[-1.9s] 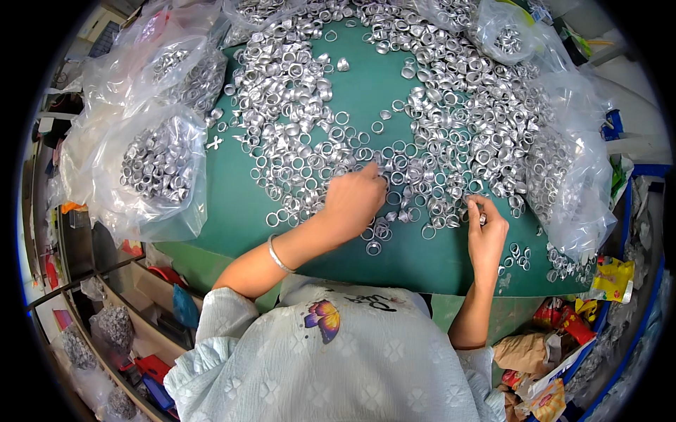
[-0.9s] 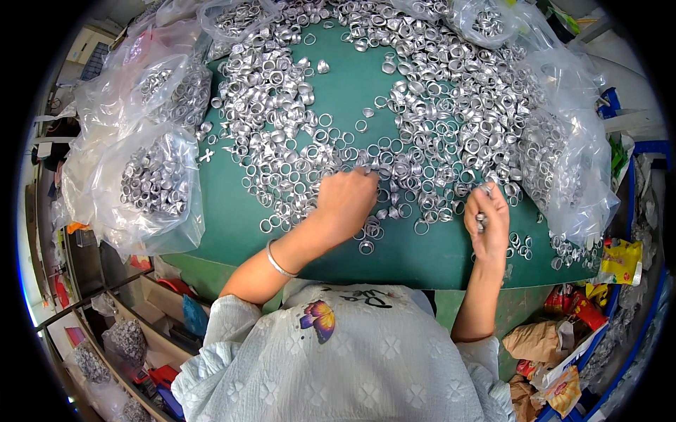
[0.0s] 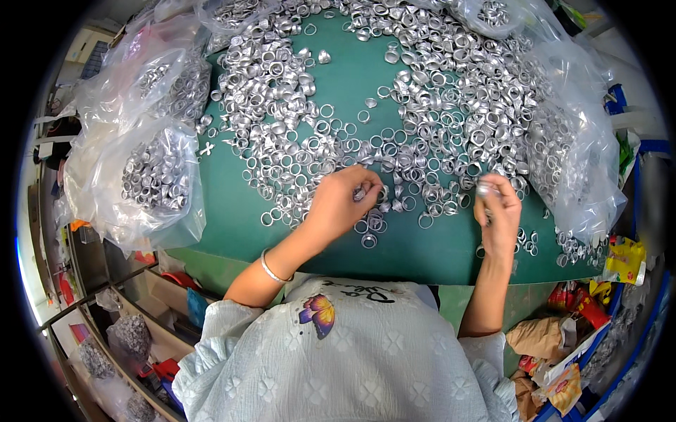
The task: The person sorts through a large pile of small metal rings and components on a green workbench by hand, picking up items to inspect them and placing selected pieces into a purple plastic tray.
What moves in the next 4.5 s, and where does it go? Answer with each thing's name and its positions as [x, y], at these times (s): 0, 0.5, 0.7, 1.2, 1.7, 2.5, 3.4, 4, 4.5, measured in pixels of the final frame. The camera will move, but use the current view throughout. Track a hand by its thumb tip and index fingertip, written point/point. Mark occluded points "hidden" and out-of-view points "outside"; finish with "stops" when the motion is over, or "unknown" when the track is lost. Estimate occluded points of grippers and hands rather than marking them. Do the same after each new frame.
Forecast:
handful of chunky silver rings: [485, 206] [487, 207] [479, 212] [495, 232] [482, 215] [474, 214] [470, 183] [468, 223] [477, 222]
small bunch of silver rings: [361, 192] [355, 190] [348, 143] hidden hidden hidden hidden hidden hidden
small bunch of silver rings: hidden hidden hidden hidden hidden hidden hidden [415, 196] [441, 185]
left hand: [376, 187]/[375, 183] [370, 179]/[375, 178] [365, 104]/[366, 103] [381, 123]/[394, 112] [388, 189]/[395, 176] [361, 197]/[379, 193] [396, 187]/[420, 175] [441, 210]/[452, 177] [441, 179]/[448, 179]
right hand: [483, 189]/[480, 180] [496, 189]/[490, 190] [489, 190]/[482, 187] [499, 204]/[492, 200] [467, 206]/[475, 200] [463, 204]/[467, 202] [458, 178]/[469, 162] [471, 194]/[444, 195] [474, 192]/[458, 194]

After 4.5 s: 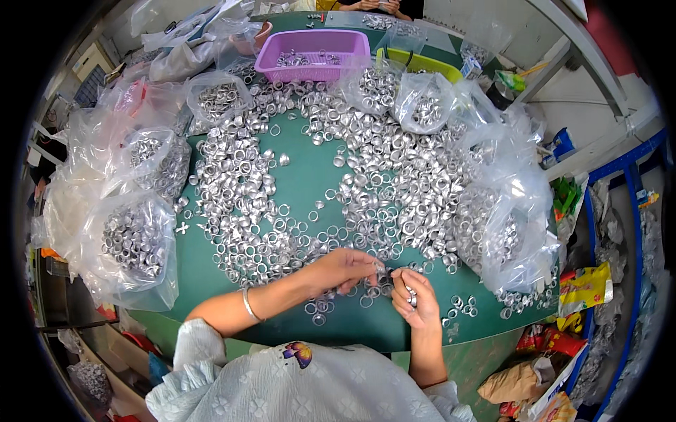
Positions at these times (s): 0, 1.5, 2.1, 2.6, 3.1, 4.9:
handful of chunky silver rings: [411, 296] hidden hidden [413, 215] hidden [408, 259]
small bunch of silver rings: [377, 270] hidden hidden hidden hidden [329, 274]
left hand: [376, 266]/[383, 264] [348, 242]/[368, 219] [356, 197]/[363, 190] [348, 227]/[364, 213] [351, 224]/[364, 217] [345, 257]/[355, 259]
right hand: [406, 272]/[393, 276] [388, 242]/[390, 232] [381, 201]/[386, 200] [415, 191]/[409, 199] [379, 181]/[386, 175] [395, 258]/[396, 251]

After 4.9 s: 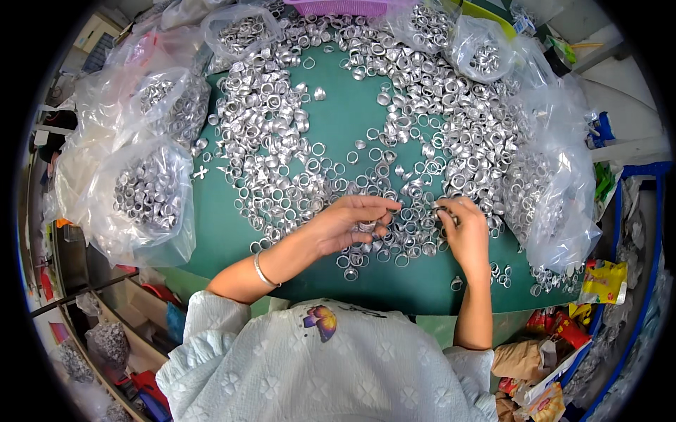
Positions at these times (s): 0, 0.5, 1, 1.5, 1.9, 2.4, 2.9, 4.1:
handful of chunky silver rings: [452, 216] [438, 244] [420, 248] [424, 244] [412, 243] [430, 225] [428, 240] hidden
small bunch of silver rings: [365, 226] [373, 252] [363, 255] [362, 224] [375, 236] [364, 235] [375, 259] hidden
left hand: [385, 207]/[396, 210] [378, 222]/[409, 232] [381, 243]/[399, 225] [359, 214]/[377, 202] [392, 243]/[394, 228] [383, 234]/[386, 240] [391, 239]/[405, 244] [585, 201]/[578, 206]
right hand: [438, 213]/[439, 205] [456, 218]/[441, 213] [402, 243]/[399, 236] [436, 219]/[423, 226] [420, 218]/[405, 219] [420, 216]/[416, 204] [430, 214]/[422, 202] [523, 269]/[535, 263]

